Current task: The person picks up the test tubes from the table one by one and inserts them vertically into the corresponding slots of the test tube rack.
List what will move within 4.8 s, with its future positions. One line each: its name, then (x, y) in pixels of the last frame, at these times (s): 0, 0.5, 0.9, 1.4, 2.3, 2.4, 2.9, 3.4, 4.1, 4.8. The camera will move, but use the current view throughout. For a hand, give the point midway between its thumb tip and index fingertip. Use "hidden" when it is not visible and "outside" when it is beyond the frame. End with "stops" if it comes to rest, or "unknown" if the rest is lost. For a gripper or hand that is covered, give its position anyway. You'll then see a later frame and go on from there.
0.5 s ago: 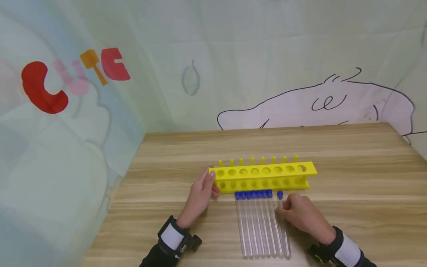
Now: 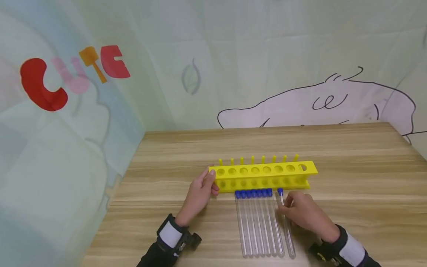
clear test tube with blue cap: (286, 222) (287, 218) (290, 214) (297, 206) (308, 191) (308, 190) (313, 181) (314, 176) (320, 165) (321, 156)
right hand: (272, 208) (274, 202) (277, 197) (285, 191) (296, 176) (297, 175) (304, 168) (306, 164) (313, 155) (315, 146)

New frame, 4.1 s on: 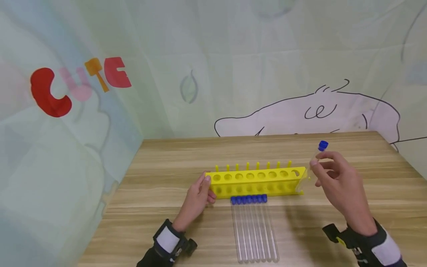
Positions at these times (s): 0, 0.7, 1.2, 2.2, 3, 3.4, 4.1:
clear test tube with blue cap: (310, 168) (311, 160) (306, 162) (296, 174) stops
right hand: (303, 159) (305, 150) (299, 154) (289, 167) (293, 163) (292, 171) (263, 198)

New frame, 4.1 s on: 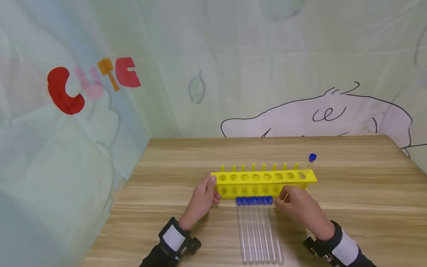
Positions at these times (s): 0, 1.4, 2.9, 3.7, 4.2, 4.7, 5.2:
clear test tube with blue cap: (276, 229) (280, 230) (281, 226) (285, 216) (287, 211) (290, 201) (293, 185)
right hand: (268, 200) (266, 215) (264, 206) (271, 199) (274, 194) (278, 184) (283, 169)

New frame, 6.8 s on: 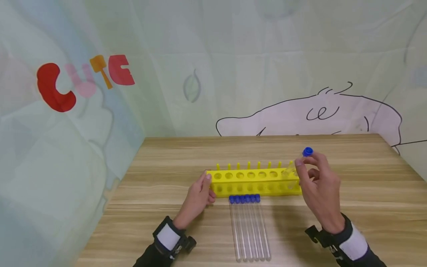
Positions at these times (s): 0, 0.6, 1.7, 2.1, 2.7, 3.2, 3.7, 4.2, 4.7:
clear test tube with blue cap: (294, 165) (291, 168) (286, 176) stops
right hand: (290, 158) (283, 163) (278, 166) (279, 167) (285, 164) (273, 176) (262, 188) (256, 203) (254, 216)

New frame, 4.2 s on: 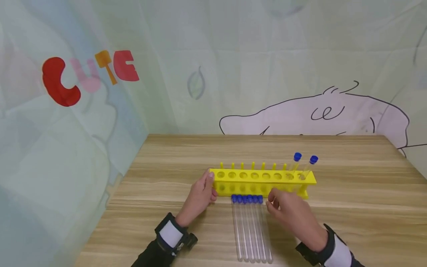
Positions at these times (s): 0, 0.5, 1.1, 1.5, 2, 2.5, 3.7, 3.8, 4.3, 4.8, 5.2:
clear test tube with blue cap: (266, 229) (266, 229) (272, 229) (272, 230) (275, 225) (278, 221) (284, 201) (284, 200) (284, 198) (286, 193) (287, 186)
right hand: (259, 203) (256, 215) (256, 217) (256, 218) (257, 214) (260, 209) (271, 190) (272, 189) (272, 187) (274, 182) (275, 177)

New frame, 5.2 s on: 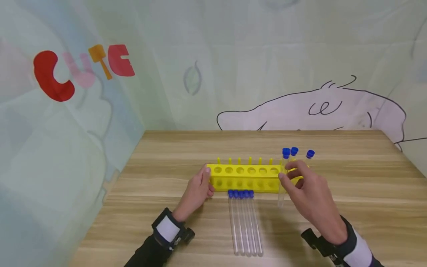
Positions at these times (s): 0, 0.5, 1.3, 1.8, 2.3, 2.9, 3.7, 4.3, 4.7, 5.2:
clear test tube with blue cap: (283, 181) (286, 172) (289, 162) (286, 163) (281, 167) (277, 169) (276, 171) stops
right hand: (272, 172) (276, 167) (282, 163) (277, 164) (272, 166) (270, 166) (268, 168) stops

